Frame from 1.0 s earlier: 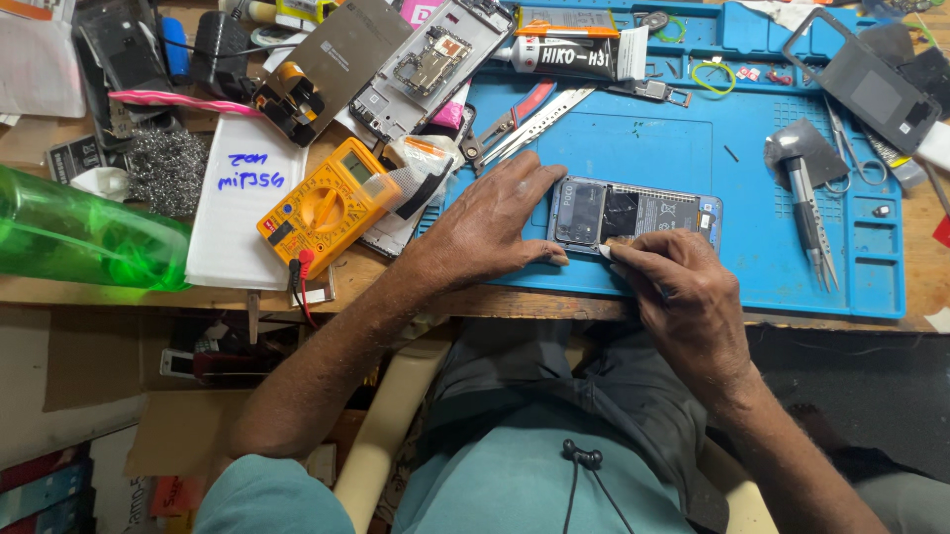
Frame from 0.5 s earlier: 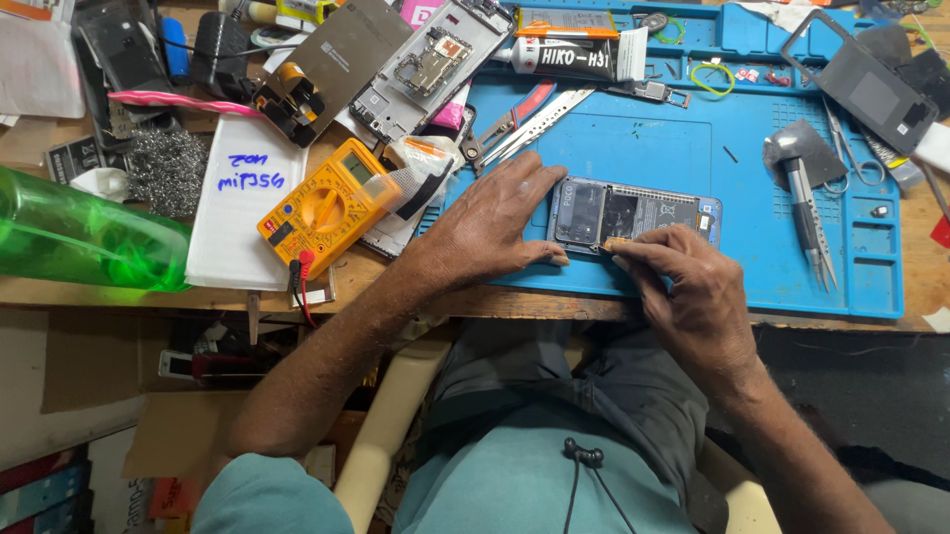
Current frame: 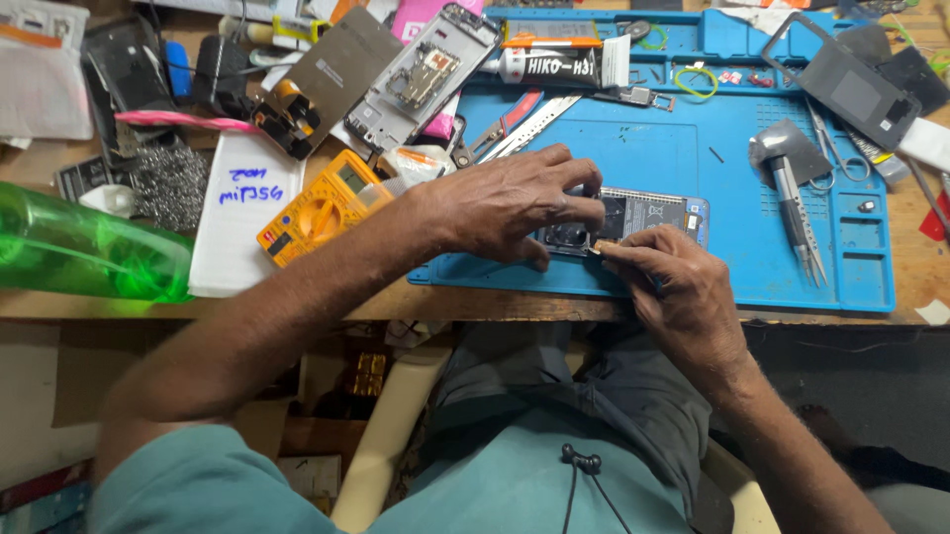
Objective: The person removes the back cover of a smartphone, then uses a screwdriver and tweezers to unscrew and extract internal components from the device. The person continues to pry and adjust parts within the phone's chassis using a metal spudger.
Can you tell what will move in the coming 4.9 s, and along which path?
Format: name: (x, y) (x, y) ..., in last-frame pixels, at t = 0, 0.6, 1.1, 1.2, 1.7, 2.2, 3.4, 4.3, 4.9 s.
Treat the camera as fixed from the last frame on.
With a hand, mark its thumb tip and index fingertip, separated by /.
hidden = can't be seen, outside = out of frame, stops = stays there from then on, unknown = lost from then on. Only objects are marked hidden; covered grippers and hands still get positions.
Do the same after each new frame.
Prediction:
left hand: (541, 268)/(595, 227) (535, 240)/(599, 244) (519, 238)/(595, 235) (520, 240)/(592, 235) (541, 258)/(577, 148) (548, 263)/(546, 166) (552, 259)/(549, 172) stops
right hand: (619, 275)/(601, 242) (617, 271)/(606, 246) (617, 274)/(612, 250) (630, 276)/(626, 251) (638, 257)/(631, 217) (601, 257)/(587, 216) (599, 261)/(574, 179) (590, 255)/(573, 176) (591, 255)/(577, 188)

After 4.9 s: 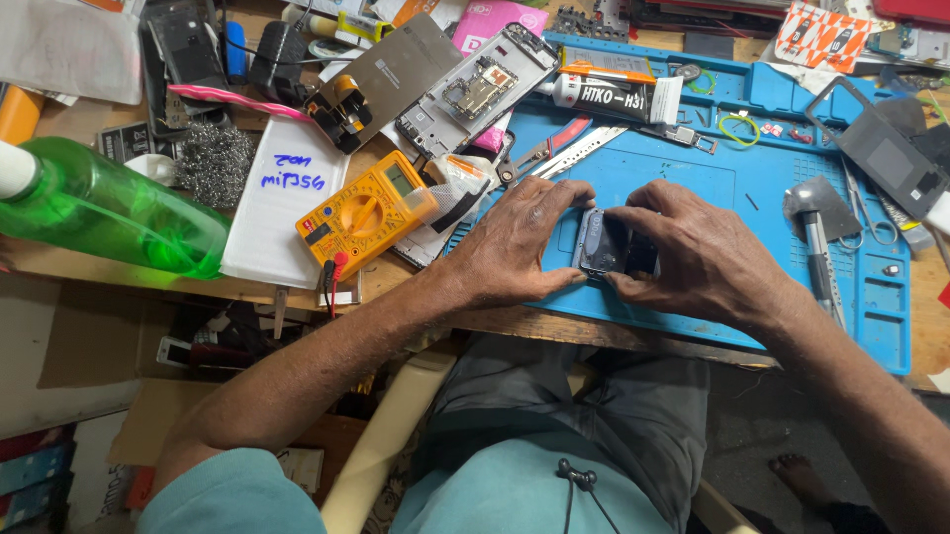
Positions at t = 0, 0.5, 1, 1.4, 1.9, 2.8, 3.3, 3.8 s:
small dark phone motherboard cover plate: (601, 242) (603, 242) (600, 243) (600, 241) (601, 242) (610, 234) (637, 226) (796, 167)
left hand: (580, 281)/(590, 198) (580, 281)/(590, 197) (582, 279)/(589, 196) (582, 277)/(589, 195) (581, 275)/(591, 194) (582, 275)/(590, 192) (577, 276)/(586, 193) (607, 135)/(608, 55)
right hand: (616, 282)/(610, 215) (618, 285)/(613, 217) (642, 275)/(605, 223) (644, 273)/(606, 223) (647, 275)/(613, 224) (641, 265)/(619, 222) (658, 259)/(659, 178) (861, 172)/(800, 161)

